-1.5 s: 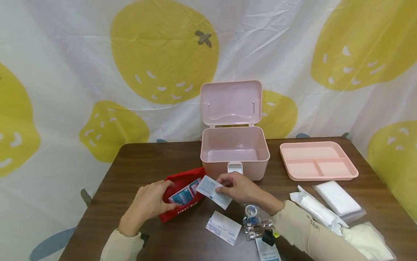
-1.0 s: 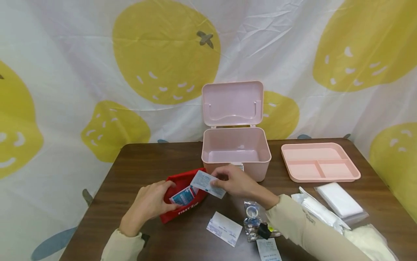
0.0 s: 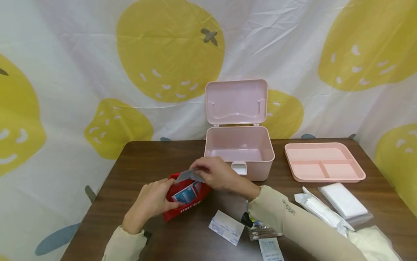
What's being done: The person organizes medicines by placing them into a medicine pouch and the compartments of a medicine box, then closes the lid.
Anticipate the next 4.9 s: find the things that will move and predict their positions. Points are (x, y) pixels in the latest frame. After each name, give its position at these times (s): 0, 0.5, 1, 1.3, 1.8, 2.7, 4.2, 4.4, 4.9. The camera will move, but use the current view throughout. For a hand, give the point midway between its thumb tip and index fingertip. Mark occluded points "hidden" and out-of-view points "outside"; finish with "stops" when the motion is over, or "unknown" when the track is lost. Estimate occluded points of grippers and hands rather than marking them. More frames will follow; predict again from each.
pale blue-white wipe packet: (191, 176) (186, 191) (184, 193) (183, 195) (180, 196) (182, 197) (188, 194) stops
right hand: (196, 171) (191, 183) (193, 184) (193, 188) (191, 188) (192, 187) (225, 203) (225, 211) (225, 217)

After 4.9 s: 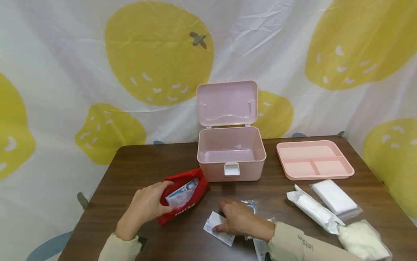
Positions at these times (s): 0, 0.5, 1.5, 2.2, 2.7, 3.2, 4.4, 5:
white packet with blue print: (220, 228) (219, 228) (220, 231) (223, 231) (223, 229) (223, 220) (213, 194) (195, 183)
right hand: (219, 218) (220, 221) (220, 222) (220, 220) (221, 220) (221, 214) (213, 190) (198, 180)

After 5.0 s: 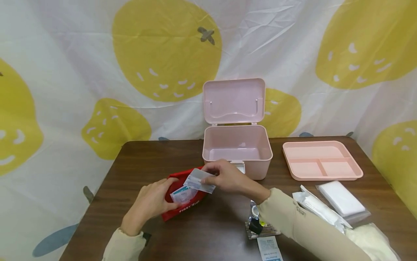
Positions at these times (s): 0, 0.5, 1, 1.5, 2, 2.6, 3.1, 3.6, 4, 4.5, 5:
white packet with blue print: (201, 181) (188, 181) (185, 190) (183, 194) (182, 197) (181, 197) (181, 197) (186, 194) stops
right hand: (203, 178) (191, 178) (189, 181) (189, 186) (190, 189) (188, 187) (187, 186) (199, 183) (213, 183) (233, 187) (249, 191)

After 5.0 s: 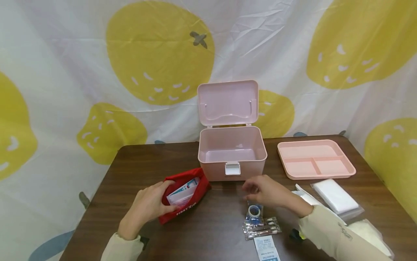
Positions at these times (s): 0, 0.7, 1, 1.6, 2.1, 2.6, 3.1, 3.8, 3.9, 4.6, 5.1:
tape roll in clear wrapper: (254, 212) (254, 212) (254, 211) (254, 207) (248, 202) (241, 199) (235, 195) (208, 188) (203, 186) (181, 190) (177, 194)
right hand: (245, 191) (252, 204) (255, 206) (255, 199) (250, 195) (243, 191) (237, 185) (214, 179) (209, 178) (188, 184) (183, 187)

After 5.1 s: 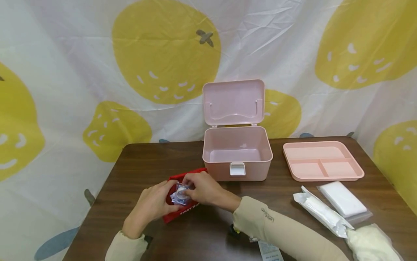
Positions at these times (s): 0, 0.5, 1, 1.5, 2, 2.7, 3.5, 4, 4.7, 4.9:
clear packet of cotton swabs: (266, 234) (266, 234) (266, 234) (266, 234) (266, 234) (266, 234) (269, 233) (271, 235) (273, 240) (273, 240)
right hand: (187, 187) (187, 187) (190, 188) (192, 188) (199, 185) (238, 191) (256, 217) (263, 223) (269, 231) (269, 231)

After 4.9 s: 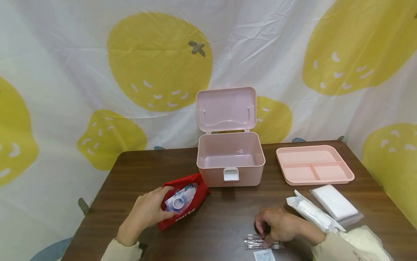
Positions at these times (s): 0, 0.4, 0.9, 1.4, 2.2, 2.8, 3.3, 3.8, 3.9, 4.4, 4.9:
clear packet of cotton swabs: (263, 241) (260, 238) (257, 227) (238, 204) (194, 187) (184, 190) (178, 199) (177, 201) (177, 202) (177, 204) (175, 206)
right hand: (263, 235) (257, 231) (255, 221) (238, 199) (201, 182) (190, 183) (184, 189) (183, 192) (182, 193) (182, 195) (186, 193)

